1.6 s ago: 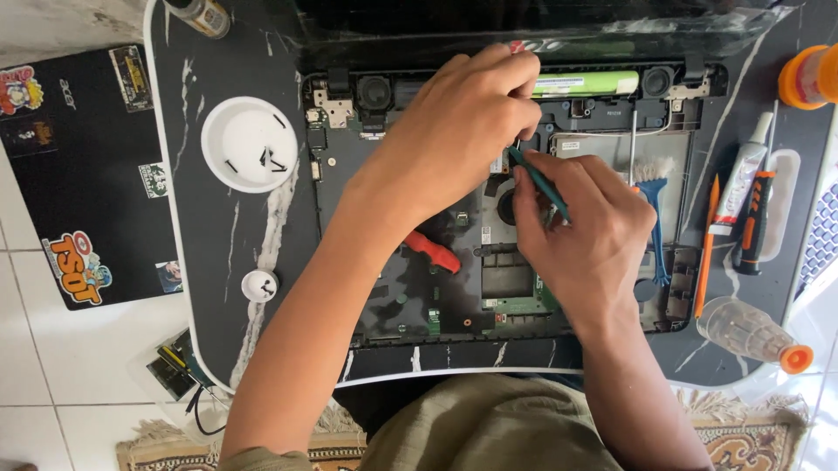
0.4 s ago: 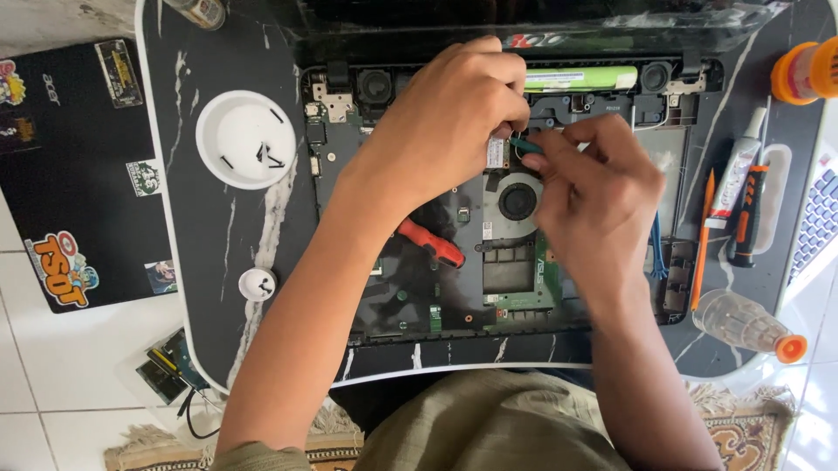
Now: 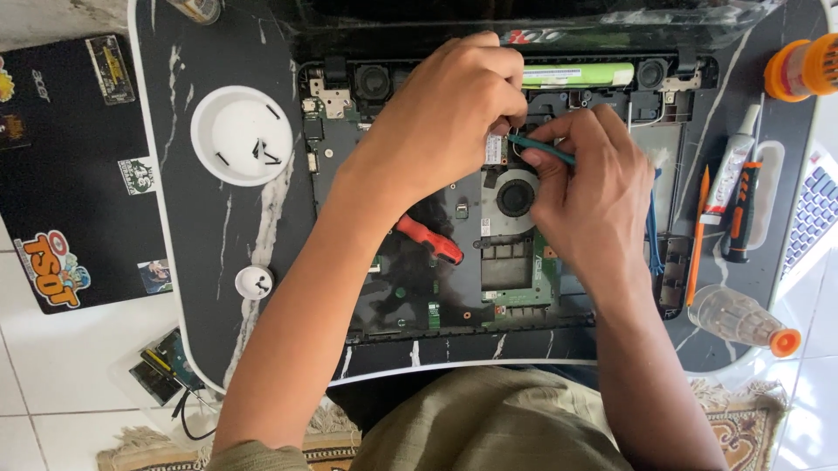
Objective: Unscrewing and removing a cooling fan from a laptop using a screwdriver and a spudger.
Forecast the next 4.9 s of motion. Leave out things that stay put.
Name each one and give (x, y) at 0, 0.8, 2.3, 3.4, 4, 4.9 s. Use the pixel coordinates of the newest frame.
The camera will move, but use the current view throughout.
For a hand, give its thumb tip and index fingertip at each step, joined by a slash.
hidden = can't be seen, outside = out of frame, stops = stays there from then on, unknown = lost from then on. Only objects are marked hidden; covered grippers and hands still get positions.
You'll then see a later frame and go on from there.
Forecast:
teal plastic spudger: (547, 149) (546, 143) (564, 142) (544, 121) (533, 138) (523, 151)
left hand: (470, 107)/(475, 140) (460, 125)/(472, 147) (480, 119)/(495, 136) (488, 178)/(475, 150) (491, 195)/(490, 136) (480, 203)/(481, 137)
right hand: (543, 142)/(548, 142) (553, 144)/(552, 142) (550, 129)/(553, 139) (525, 132)/(522, 122) (542, 147)/(512, 129) (558, 136)/(511, 128)

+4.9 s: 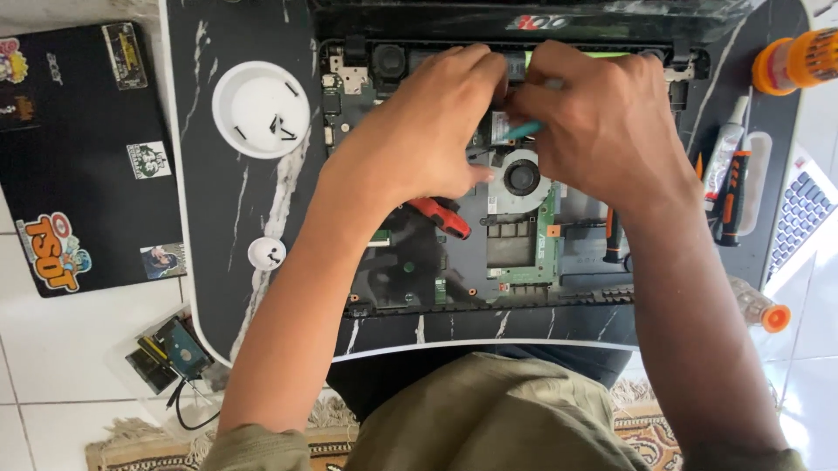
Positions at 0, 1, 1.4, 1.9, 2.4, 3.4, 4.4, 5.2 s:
teal plastic spudger: (526, 130) (522, 148) (519, 143) (523, 143) (517, 151) (516, 167) (561, 134) (569, 199)
left hand: (484, 180)/(488, 113) (493, 176)/(488, 109) (489, 181)/(486, 118) (491, 183)/(483, 116) (483, 173)/(479, 118) (474, 159)/(452, 133) (511, 175)/(477, 123) (509, 111)/(505, 125)
right hand: (560, 115)/(515, 107) (534, 134)/(524, 126) (512, 146)/(519, 123) (547, 129)/(516, 119) (540, 130)/(537, 120) (567, 119)/(562, 136) (545, 126)/(540, 123) (542, 192)/(554, 174)

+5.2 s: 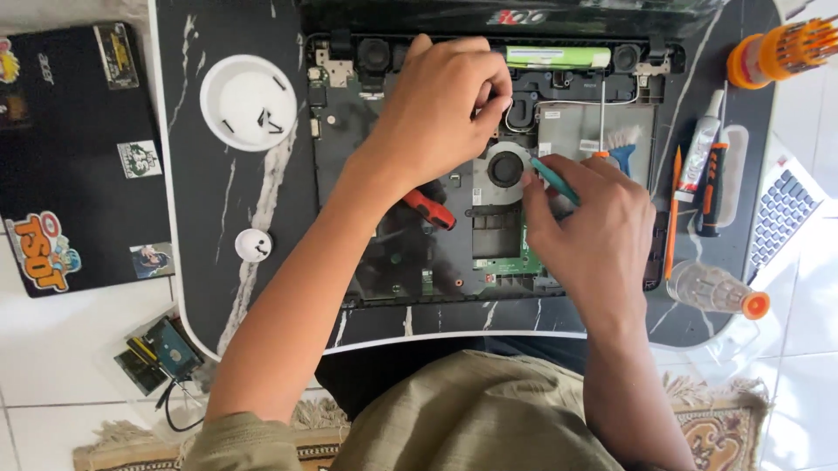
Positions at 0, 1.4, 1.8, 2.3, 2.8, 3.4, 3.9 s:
teal plastic spudger: (558, 182) (556, 178) (549, 191) (544, 185) (546, 184) (554, 182) (583, 195)
silver laptop cooling fan: (503, 173) (503, 173) (503, 173) (504, 172) (506, 171) (512, 172) (520, 184)
small wireless card with white label: hidden hidden hidden hidden (488, 118) (494, 117) (505, 122)
left hand: (498, 98)/(494, 110) (464, 112)/(488, 123) (477, 119)/(494, 123) (484, 131)/(487, 129) (488, 134)/(497, 102) (498, 132)/(507, 97) (521, 127)/(524, 86)
right hand: (531, 175)/(543, 159) (533, 171)/(551, 180) (501, 203)/(530, 138) (532, 186)/(530, 138) (542, 184)/(536, 139) (548, 181)/(542, 141) (557, 199)/(548, 149)

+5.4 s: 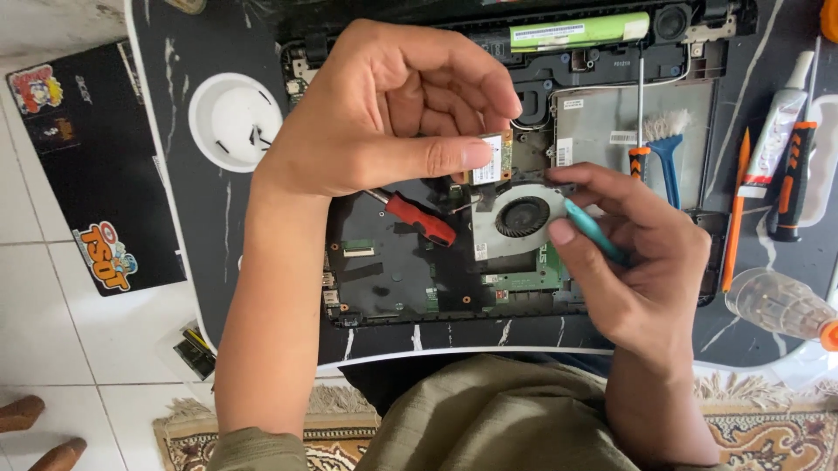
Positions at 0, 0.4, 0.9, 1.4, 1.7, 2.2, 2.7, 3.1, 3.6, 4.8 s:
teal plastic spudger: (596, 234) (638, 244) (645, 287) (581, 294) (675, 261) (611, 224) (571, 160) stops
silver laptop cooling fan: (519, 221) (550, 244) (568, 298) (527, 335) (508, 320) (494, 315) (487, 321) (471, 322) (428, 322) (422, 309)
small wireless card with white label: (490, 158) (511, 202) (508, 265) (456, 339) (442, 344) (431, 337) (424, 336) (408, 338) (367, 356) (357, 336)
blue cleaning brush: (668, 165) (668, 165) (668, 165) (668, 165) (668, 165) (668, 165) (672, 170) (676, 174) (719, 165) (519, 277)
left hand: (497, 156)/(510, 114) (520, 199)/(545, 165) (407, 358)/(430, 334) (511, 356)/(509, 302) (492, 341)/(485, 302) (478, 329)/(475, 300) (470, 332)/(468, 299) (451, 333)/(450, 298) (410, 338)/(403, 309) (401, 323)/(392, 292)
right hand: (553, 219)/(556, 179) (604, 241)/(603, 196) (621, 294)/(608, 256) (563, 316)/(536, 283) (678, 281)/(671, 231) (617, 234)/(629, 180) (605, 175)/(613, 132) (651, 223)/(663, 226) (716, 200)/(734, 201) (553, 289)/(508, 305)

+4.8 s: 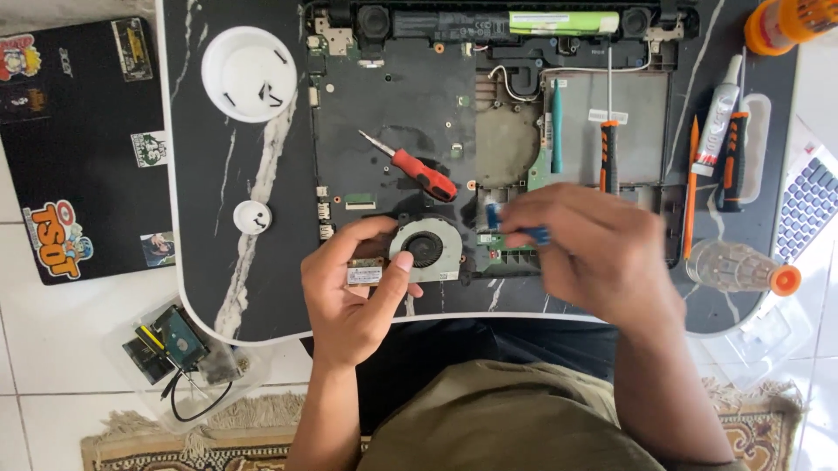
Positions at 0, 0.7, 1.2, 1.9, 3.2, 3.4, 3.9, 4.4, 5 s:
silver laptop cooling fan: (427, 250) (429, 251) (428, 248) (435, 249) (441, 245) stops
small wireless card with white label: (364, 272) (367, 272) (367, 272) (376, 277) (382, 274) stops
blue cleaning brush: (516, 226) (548, 219) (666, 217) (603, 291) (615, 295) (567, 306) (585, 303) (550, 307) (559, 301)
left hand: (409, 258)/(399, 232) (410, 257)/(403, 232) (410, 257)/(402, 229) (418, 256)/(409, 234) (423, 252)/(415, 232) (423, 247)/(422, 226) stops
right hand: (552, 223)/(510, 240) (589, 221)/(543, 225) (678, 201)/(661, 204) (618, 279)/(576, 294) (636, 298)/(589, 287) (551, 270)/(526, 303) (578, 270)/(548, 292) (564, 279)/(517, 305) (571, 278)/(529, 306)

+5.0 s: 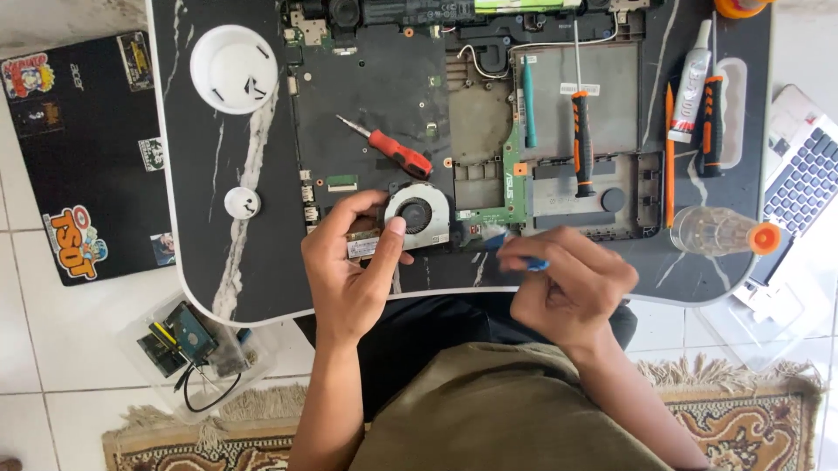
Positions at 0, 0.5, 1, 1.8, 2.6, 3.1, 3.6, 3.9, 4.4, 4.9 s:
silver laptop cooling fan: (416, 216) (418, 216) (418, 216) (416, 220) (417, 221) (417, 224) (427, 224) (447, 213) (461, 194) (464, 193)
small wireless card with white label: (363, 245) (362, 245) (362, 245) (361, 247) (362, 249) (362, 251) (371, 253) (388, 243) (404, 224) (408, 222)
blue cleaning brush: (512, 250) (548, 247) (522, 248) (528, 252) (524, 250) (550, 259) (577, 248) (648, 230) (576, 226) (570, 251)
left hand: (398, 221)/(397, 200) (399, 223)/(393, 202) (399, 222)/(391, 202) (395, 223)/(392, 202) (394, 224)/(393, 203) (394, 224)/(394, 205) (403, 228)/(402, 207) (430, 219)/(421, 197) (441, 196)/(436, 177) (445, 196)/(441, 178)
right hand: (540, 241)/(500, 270) (581, 257)/(543, 249) (554, 252)/(514, 255) (557, 245)/(514, 262) (536, 232)/(520, 259) (570, 254)/(538, 264) (588, 255)/(566, 257) (665, 219)/(641, 221) (587, 215)/(593, 231) (603, 256)/(580, 284)

